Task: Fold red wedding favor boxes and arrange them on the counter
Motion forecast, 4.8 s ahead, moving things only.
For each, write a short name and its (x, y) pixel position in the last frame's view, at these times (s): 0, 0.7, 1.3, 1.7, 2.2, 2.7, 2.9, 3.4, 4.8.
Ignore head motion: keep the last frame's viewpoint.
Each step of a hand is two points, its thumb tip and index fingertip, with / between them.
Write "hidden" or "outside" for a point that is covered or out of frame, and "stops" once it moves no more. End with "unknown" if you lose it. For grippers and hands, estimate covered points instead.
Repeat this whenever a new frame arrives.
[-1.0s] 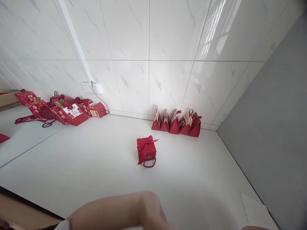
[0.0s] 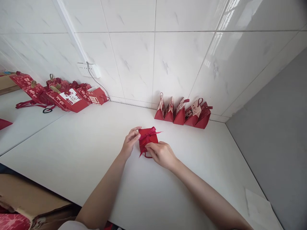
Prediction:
red square gift box with ribbon bow: (148, 140) (147, 150) (147, 150) (151, 151) (153, 152) (153, 154) (153, 155) (152, 154) (144, 164)
left hand: (140, 135)/(140, 140) (144, 140)/(141, 142) (146, 143)/(145, 144) (150, 145)/(149, 146) (144, 143)/(144, 144) (147, 143)/(143, 151) (148, 143)/(141, 151) (147, 145)/(140, 151) (151, 193)/(148, 151)
right hand: (151, 149)/(146, 150) (160, 153)/(161, 157) (157, 145)/(160, 151) (158, 160)/(162, 166) (167, 135)/(163, 132) (159, 148)/(162, 152) (159, 146)/(161, 152) (159, 145)/(160, 152) (174, 147)/(170, 149)

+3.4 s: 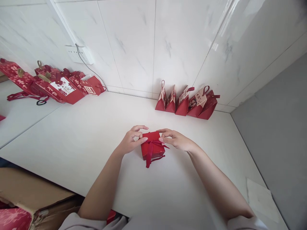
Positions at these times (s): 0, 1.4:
red square gift box with ribbon bow: (153, 146) (147, 172)
left hand: (146, 138)/(139, 144) (152, 187)/(148, 144)
right hand: (159, 138)/(161, 144) (175, 140)/(171, 141)

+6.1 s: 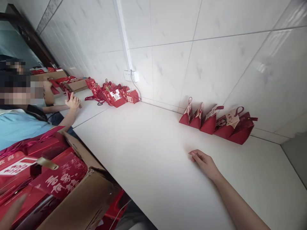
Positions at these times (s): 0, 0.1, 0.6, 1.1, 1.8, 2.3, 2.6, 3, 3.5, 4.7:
red triangular favor box with cartoon couple: (186, 115) (186, 115) (186, 115) (184, 110) (181, 136) (179, 141) (179, 141) (179, 141) (179, 132) (189, 134)
right hand: (193, 153)/(190, 155) (192, 152)/(190, 155) (197, 140)/(195, 138) (184, 105)/(184, 104) (186, 127)/(184, 117) (196, 131)/(192, 132) (198, 135)/(197, 137) (196, 136)/(195, 135) (188, 128)/(187, 130) (199, 134)/(193, 130)

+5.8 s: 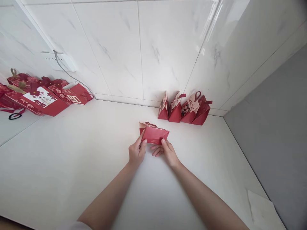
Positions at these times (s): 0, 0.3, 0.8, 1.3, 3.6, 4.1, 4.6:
red triangular favor box with cartoon couple: (154, 134) (153, 128) (154, 133) (149, 129) (156, 137) stops
left hand: (145, 141)/(145, 133) (139, 135)/(145, 133) (145, 141)/(150, 130) (133, 134)/(149, 131) unknown
right hand: (161, 139)/(155, 141) (162, 143)/(161, 133) (156, 147)/(161, 132) (156, 145)/(161, 130) (165, 140)/(159, 140) (165, 139)/(159, 139) (165, 140)/(160, 135)

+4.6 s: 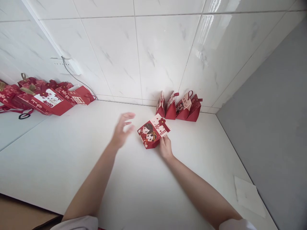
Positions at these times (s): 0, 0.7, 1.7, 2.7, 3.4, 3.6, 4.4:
red triangular favor box with cartoon couple: (153, 132) (153, 132) (148, 126) (151, 128) (151, 126) (150, 126) (139, 123)
left hand: (137, 127)/(135, 118) (151, 136)/(151, 124) (134, 124)/(142, 124) (148, 131)/(147, 125) (142, 126)/(145, 126) (141, 125)/(145, 126) (134, 126)/(137, 124)
right hand: (161, 133)/(157, 129) (151, 140)/(155, 126) (154, 135)/(155, 128) (157, 135)/(158, 129) (160, 132)/(159, 127) (156, 133)/(157, 127) (155, 137)/(158, 127)

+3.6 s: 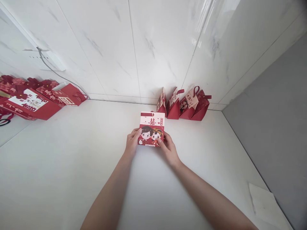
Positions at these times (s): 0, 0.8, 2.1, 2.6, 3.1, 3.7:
red triangular favor box with cartoon couple: (152, 130) (139, 127) (143, 124) (152, 131) (135, 121) (157, 133)
left hand: (141, 129)/(145, 130) (133, 130)/(136, 128) (137, 128)/(139, 125) (134, 131)/(146, 128) (126, 127)/(138, 124) (147, 140)/(142, 130)
right hand: (160, 139)/(160, 130) (157, 143)/(161, 131) (159, 141)/(159, 134) (160, 142)/(158, 151) (159, 140)/(158, 147) (166, 137)/(165, 132)

